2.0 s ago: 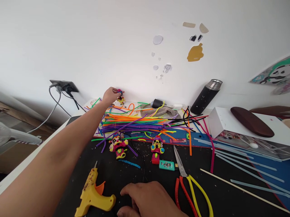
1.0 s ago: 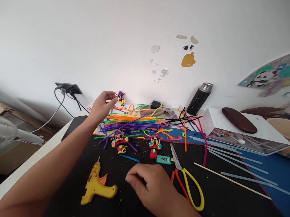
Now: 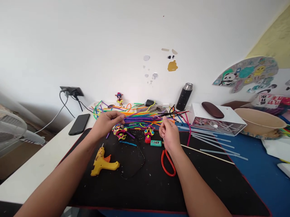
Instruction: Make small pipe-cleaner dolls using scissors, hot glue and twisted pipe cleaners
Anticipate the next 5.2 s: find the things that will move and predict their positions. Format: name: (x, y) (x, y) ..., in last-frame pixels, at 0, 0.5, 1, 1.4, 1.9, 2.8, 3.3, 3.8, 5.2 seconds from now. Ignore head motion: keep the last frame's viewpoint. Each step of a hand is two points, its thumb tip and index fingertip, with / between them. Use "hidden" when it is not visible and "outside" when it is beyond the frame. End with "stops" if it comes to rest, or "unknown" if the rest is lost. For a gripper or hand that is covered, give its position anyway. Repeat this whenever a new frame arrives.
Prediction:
yellow pipe cleaner: hidden hidden hidden hidden hidden (137, 114) (130, 107) (136, 107) (149, 116)
left hand: (126, 116)/(123, 122) (112, 112)/(111, 118) (105, 108)/(102, 119) (108, 102)/(104, 116) (142, 105)/(138, 110) (144, 108)/(144, 109) (142, 98)/(142, 99) (149, 100)/(148, 100) (139, 115)/(142, 112)
right hand: (163, 114)/(163, 127) (158, 116)/(161, 131) (166, 113)/(164, 125) (152, 119)/(154, 131) (135, 129)/(141, 138) (164, 112)/(161, 121) (159, 115)/(158, 123) (155, 117)/(154, 123) (165, 112)/(159, 115)

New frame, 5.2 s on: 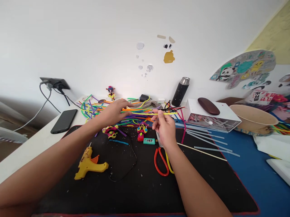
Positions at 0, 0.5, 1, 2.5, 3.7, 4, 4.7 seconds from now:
purple pipe cleaner: hidden hidden hidden hidden (120, 79) (128, 112) (135, 124)
right hand: (159, 109)/(153, 111) (153, 111)/(147, 112) (154, 111)/(150, 114) (148, 115)/(144, 117) (146, 116)/(143, 118) (141, 120)/(141, 116) (136, 123)/(137, 132)

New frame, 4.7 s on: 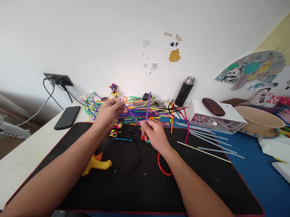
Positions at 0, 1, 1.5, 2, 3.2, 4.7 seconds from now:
yellow hot glue gun: (94, 163) (94, 163) (94, 163) (94, 158) (78, 137) (78, 137)
purple pipe cleaner: (140, 122) (135, 119) (130, 118) (141, 121) (144, 111) (136, 108)
left hand: (127, 100)/(122, 104) (138, 124)/(137, 127) (137, 120)/(132, 126) (104, 171)/(114, 162) (148, 113)/(152, 113) (143, 107)/(138, 111)
right hand: (141, 121)/(141, 130) (132, 133)/(133, 143) (134, 129)/(136, 138) (139, 121)/(138, 130) (141, 120)/(137, 128) (142, 121)/(141, 129)

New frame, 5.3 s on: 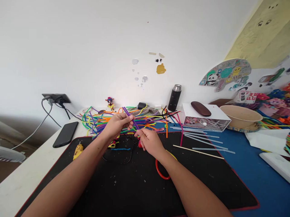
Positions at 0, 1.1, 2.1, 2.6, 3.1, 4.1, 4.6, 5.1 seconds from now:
purple pipe cleaner: (131, 119) (131, 119) (135, 128) (138, 134) (140, 126) (141, 127) (140, 126) (141, 130)
left hand: (136, 118)/(133, 120) (135, 117)/(134, 119) (135, 131)/(129, 136) (137, 138)/(132, 145) (141, 132)/(134, 138) (142, 131)/(140, 131) (139, 123)/(136, 129) (141, 135)/(132, 141)
right hand: (138, 129)/(135, 138) (142, 125)/(137, 132) (139, 126)/(137, 135) (138, 128)/(141, 140) (140, 125)/(140, 131) (142, 124)/(144, 129) (143, 122)/(143, 127) (142, 124)/(142, 126)

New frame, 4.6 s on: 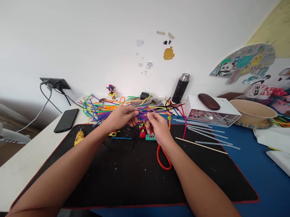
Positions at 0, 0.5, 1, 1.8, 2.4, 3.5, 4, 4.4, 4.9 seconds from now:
purple pipe cleaner: (143, 116) (143, 120) (144, 119) (143, 118) (142, 116) (141, 114) (140, 112) (137, 111) (136, 117)
left hand: (141, 113)/(138, 119) (143, 125)/(134, 131) (143, 123)/(139, 130) (142, 117)/(142, 121) (144, 113)/(141, 116) (143, 109)/(142, 113) (143, 112)/(143, 116) (143, 111)/(140, 116) (140, 120)/(135, 124)
right hand: (147, 112)/(146, 117) (145, 113)/(145, 116) (144, 114)/(145, 120) (145, 114)/(146, 121) (144, 114)/(144, 120) (144, 114)/(143, 122) (142, 115)/(143, 124) (141, 118)/(140, 123) (136, 124)/(136, 130)

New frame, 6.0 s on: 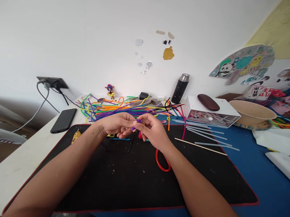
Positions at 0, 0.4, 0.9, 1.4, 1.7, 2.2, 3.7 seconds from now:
purple pipe cleaner: (136, 124) (138, 123) (143, 117) (143, 116) (140, 119) hidden hidden
left hand: (139, 124)/(130, 131) (144, 119)/(138, 127) (145, 116)/(142, 116) (144, 115)/(141, 117) (144, 115)/(140, 118) (146, 117)/(142, 118) (144, 119)/(141, 121)
right hand: (134, 123)/(138, 122) (139, 117)/(144, 121) (144, 114)/(148, 118) (142, 114)/(144, 120) (140, 116)/(140, 124) (142, 114)/(142, 124) (141, 116)/(143, 127)

